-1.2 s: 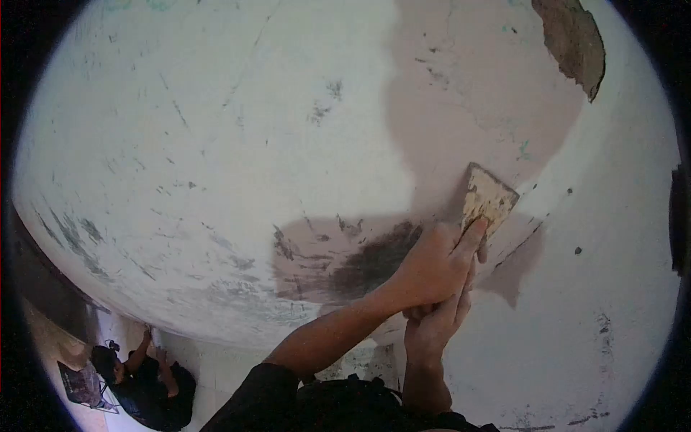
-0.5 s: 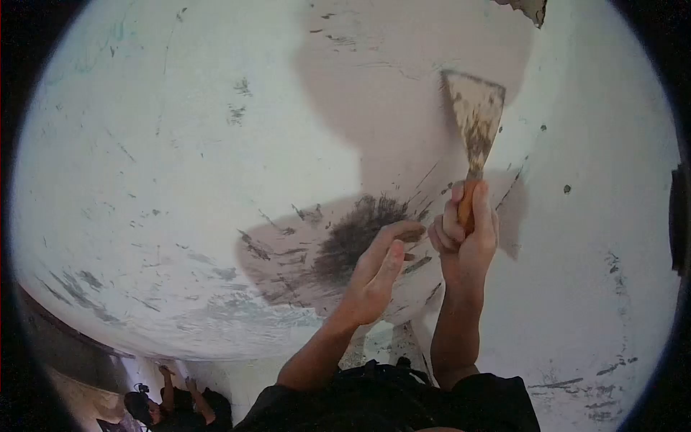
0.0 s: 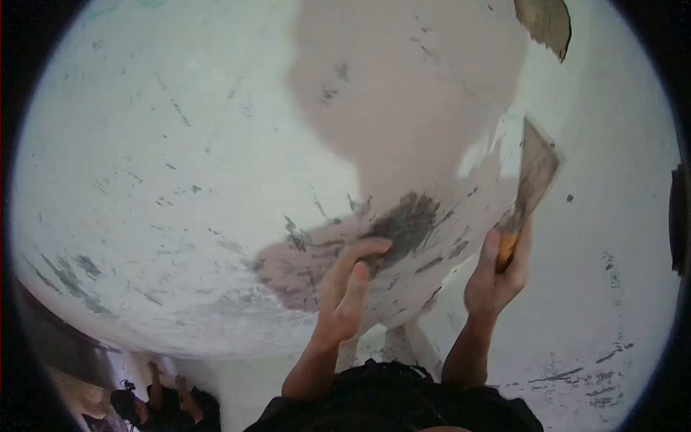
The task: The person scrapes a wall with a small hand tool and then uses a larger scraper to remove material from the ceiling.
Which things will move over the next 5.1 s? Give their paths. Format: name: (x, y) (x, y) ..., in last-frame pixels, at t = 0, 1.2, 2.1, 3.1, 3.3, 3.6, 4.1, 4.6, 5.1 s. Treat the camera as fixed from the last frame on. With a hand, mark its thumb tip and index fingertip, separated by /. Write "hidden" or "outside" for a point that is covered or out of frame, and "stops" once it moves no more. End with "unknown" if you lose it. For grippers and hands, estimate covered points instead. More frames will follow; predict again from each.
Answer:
metal scraper with wooden handle: (526, 197) (451, 139) (459, 124) (450, 132) (467, 146) (459, 133) (465, 117) (492, 140) (506, 129)
left hand: (365, 264)/(385, 249) (530, 227)/(495, 210) (551, 221)/(498, 201) (552, 209)/(497, 198) (557, 231)/(509, 215) (549, 194)/(506, 188) (561, 183)/(508, 183) (542, 239)/(514, 203) (552, 246)/(521, 193)
right hand: (502, 230)/(514, 203) (453, 233)/(471, 209) (454, 230)/(470, 202) (466, 230)/(475, 212) (469, 221)/(479, 197) (480, 206)/(484, 202) (485, 204)/(489, 208) (510, 238)/(510, 222) (534, 236)/(534, 220)

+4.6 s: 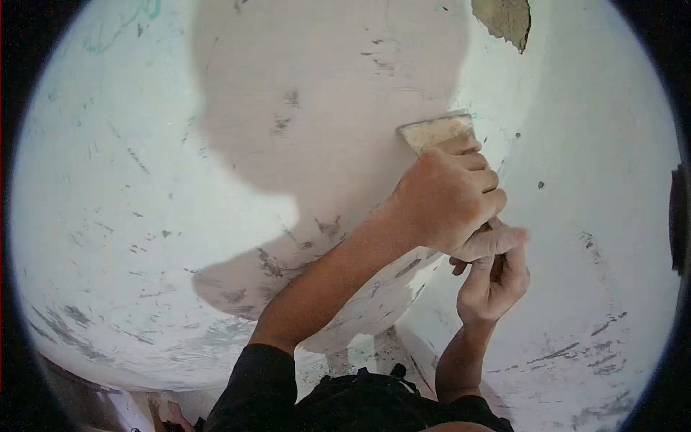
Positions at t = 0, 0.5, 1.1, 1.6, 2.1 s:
metal scraper with wooden handle: (452, 145) (467, 131) (469, 145) (473, 134) (490, 148)
left hand: (513, 238)/(481, 206) (526, 240)/(488, 192) (515, 240)/(490, 195) (506, 215)/(490, 193) (527, 233)/(513, 203)
right hand: (481, 240)/(480, 223) (505, 235)/(504, 217) (457, 256)/(473, 237) (478, 231)/(487, 223) (525, 236)/(509, 229)

